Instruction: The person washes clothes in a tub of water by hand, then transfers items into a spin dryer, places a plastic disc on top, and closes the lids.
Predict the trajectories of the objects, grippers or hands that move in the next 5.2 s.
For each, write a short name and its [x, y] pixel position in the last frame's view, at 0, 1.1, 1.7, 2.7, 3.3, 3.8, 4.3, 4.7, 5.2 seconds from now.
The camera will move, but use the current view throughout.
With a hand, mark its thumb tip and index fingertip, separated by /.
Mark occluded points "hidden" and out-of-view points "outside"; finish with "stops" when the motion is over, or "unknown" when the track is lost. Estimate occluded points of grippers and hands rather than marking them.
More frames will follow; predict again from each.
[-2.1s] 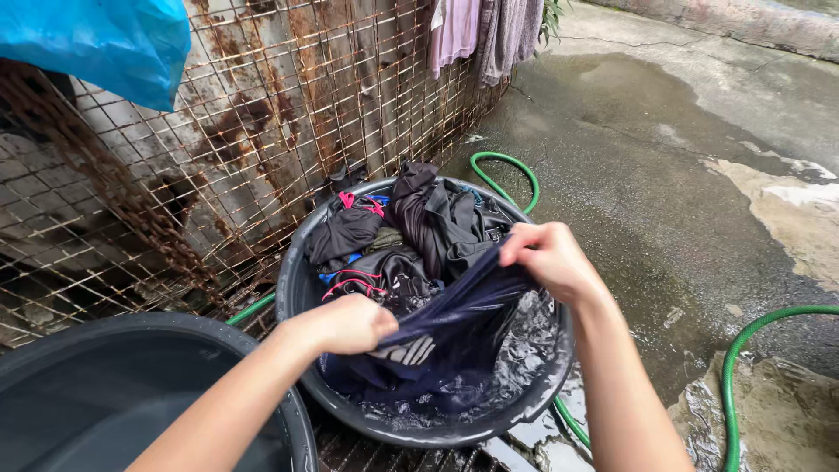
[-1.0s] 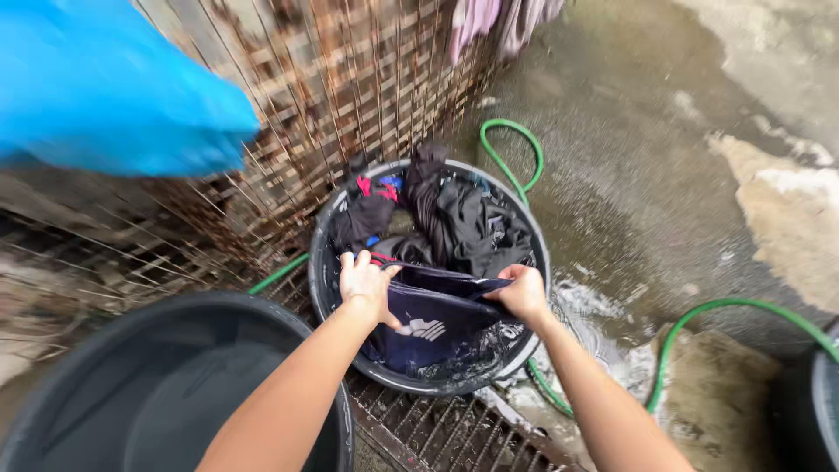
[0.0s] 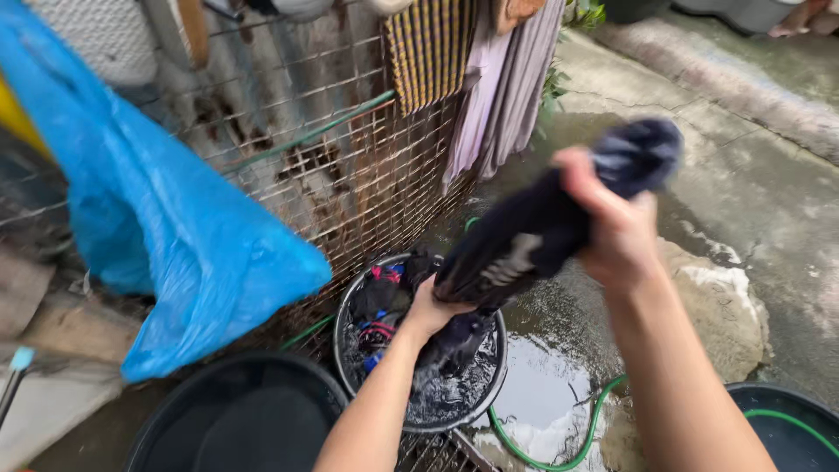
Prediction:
navy garment with white striped logo: [537, 236] [447, 213] [460, 269] [432, 297] outside outside outside outside hidden
left hand: [472, 310]/[461, 271] [385, 219]/[411, 208] [434, 224]/[456, 208] [474, 260]/[459, 259] outside outside outside [552, 416]/[552, 415] [395, 388]/[397, 382]
right hand: [582, 173]/[578, 162] [498, 196]/[495, 183] [525, 227]/[497, 228] [449, 323]/[443, 288] outside outside outside [587, 459]/[585, 446] [432, 406]/[428, 390]

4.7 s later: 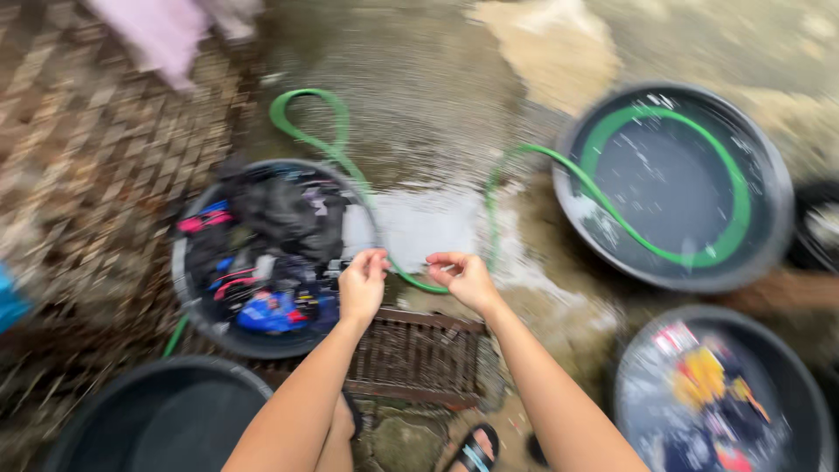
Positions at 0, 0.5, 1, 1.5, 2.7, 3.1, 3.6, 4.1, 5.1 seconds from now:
bright blue garment with red and white print: [269, 312] [269, 312] [285, 318] [277, 298] [285, 290] [347, 273] [219, 237] [164, 215] [114, 260]
left hand: [380, 258]/[385, 256] [263, 328]/[264, 321] [273, 344]/[258, 315] [265, 305]/[265, 287] [298, 323]/[260, 296] [275, 297]/[266, 284] [188, 262]/[156, 224] [97, 260]/[150, 213] [209, 224]/[209, 223]
right hand: [433, 273]/[429, 262] [318, 316]/[307, 305] [305, 331]/[301, 313] [274, 309]/[267, 276] [260, 294]/[249, 288] [355, 239]/[344, 232] [259, 258]/[259, 233] [204, 183]/[198, 174] [147, 318]/[123, 303]

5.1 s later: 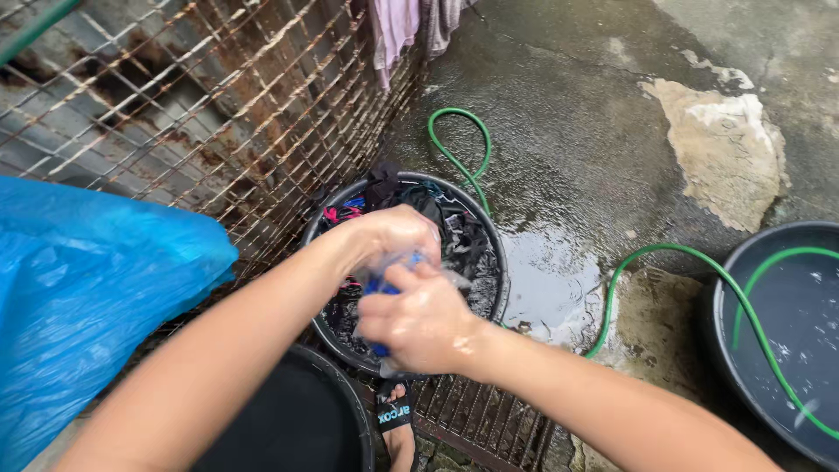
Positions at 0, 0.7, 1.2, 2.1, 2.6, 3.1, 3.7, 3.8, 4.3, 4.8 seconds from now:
bright blue garment with red and white print: [391, 288] [535, 338] outside outside stops
dark navy shorts: hidden hidden hidden hidden [424, 343] [410, 341] [440, 329] [439, 317] [420, 293] [437, 298]
left hand: [430, 256]/[429, 254] [585, 294]/[570, 302] outside [676, 426]/[687, 400] [407, 362]/[404, 350] [395, 355]/[392, 331] [434, 350]/[425, 317] [435, 338]/[423, 301] [392, 277]/[396, 259] [444, 283]/[444, 273]
right hand: [391, 350]/[377, 330] [628, 361]/[623, 358] outside [740, 459]/[757, 438] [453, 354]/[447, 329] [415, 349]/[423, 340] [486, 309]/[459, 311] [478, 302]/[453, 309] [443, 274]/[428, 278] [446, 336]/[430, 311]

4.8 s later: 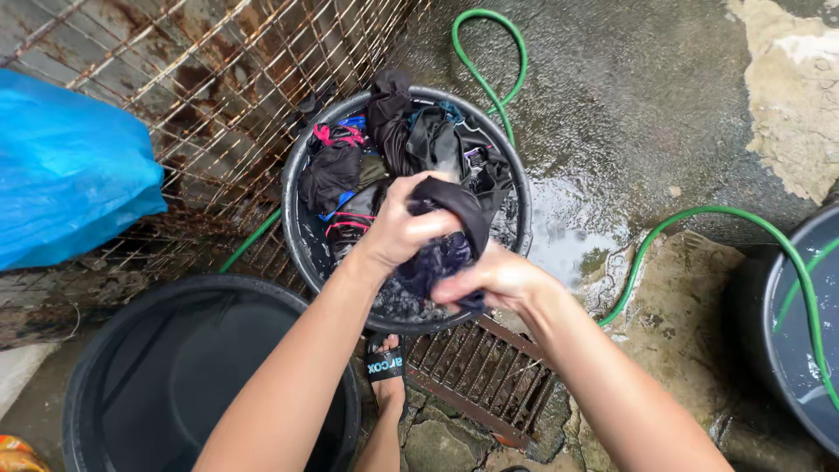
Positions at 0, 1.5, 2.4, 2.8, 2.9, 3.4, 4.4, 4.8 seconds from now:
dark navy shorts: [446, 243] outside outside stops
olive green striped garment: hidden hidden [400, 265] [400, 265] [400, 265] [424, 267] [461, 255] [581, 193]
left hand: [455, 223]/[458, 209] outside [532, 372]/[542, 349] [387, 323]/[388, 303] [383, 318]/[384, 298] [387, 315]/[381, 284] [463, 288]/[460, 253] [458, 266]/[452, 203]
right hand: [451, 292]/[432, 257] outside [595, 411]/[594, 377] [429, 318]/[431, 284] [416, 308]/[419, 272] [439, 290]/[437, 275] [441, 269]/[443, 245] [582, 248]/[605, 182]

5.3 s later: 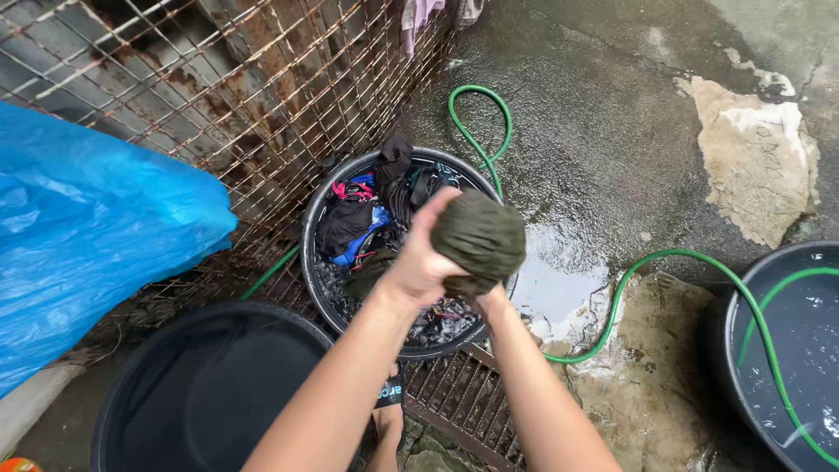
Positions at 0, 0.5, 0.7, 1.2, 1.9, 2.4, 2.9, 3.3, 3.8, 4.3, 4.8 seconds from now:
olive green striped garment: [472, 243] [436, 212] [446, 232] [446, 226] [416, 235] [609, 372] outside outside stops
black shorts with pink piping: [374, 249] [374, 249] [374, 249] [374, 249] [374, 249] [374, 249] [374, 249] [374, 249] [374, 249] [374, 249] [392, 281]
left hand: [472, 264]/[463, 198] [342, 222]/[405, 187] [381, 203]/[423, 174] [402, 149]/[439, 163] [463, 181]/[444, 175] [662, 342]/[650, 352] outside outside [518, 351]/[517, 341] [388, 307]/[386, 294] [386, 306]/[386, 277]
right hand: [461, 256]/[456, 239] [488, 210]/[476, 190] [494, 281]/[483, 226] [481, 242]/[490, 219] [428, 264]/[416, 238] [719, 414]/[690, 399] outside outside [566, 369]/[566, 346] [422, 301]/[427, 273] [408, 302]/[408, 283]

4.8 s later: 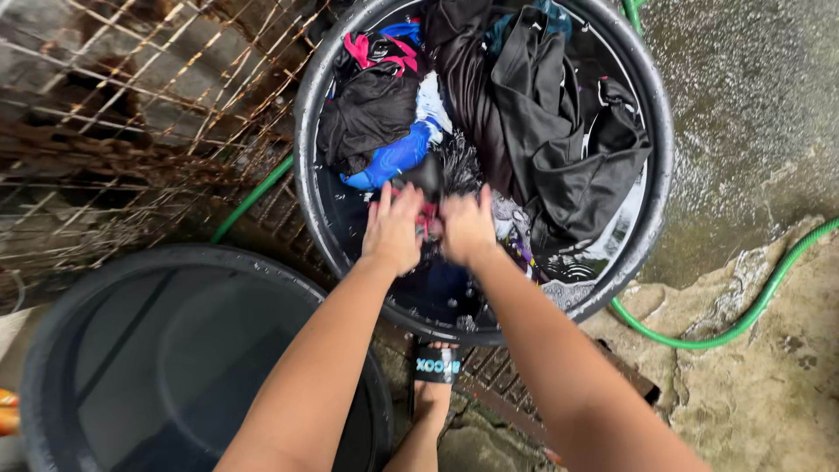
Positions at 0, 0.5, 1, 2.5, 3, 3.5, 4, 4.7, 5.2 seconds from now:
black shorts with pink piping: [426, 203] [441, 255] [726, 208] hidden hidden hidden outside outside hidden
left hand: [415, 243]/[418, 197] [430, 296]/[421, 222] [552, 282]/[481, 124] unknown
right hand: [448, 236]/[451, 206] [455, 233]/[467, 231] unknown

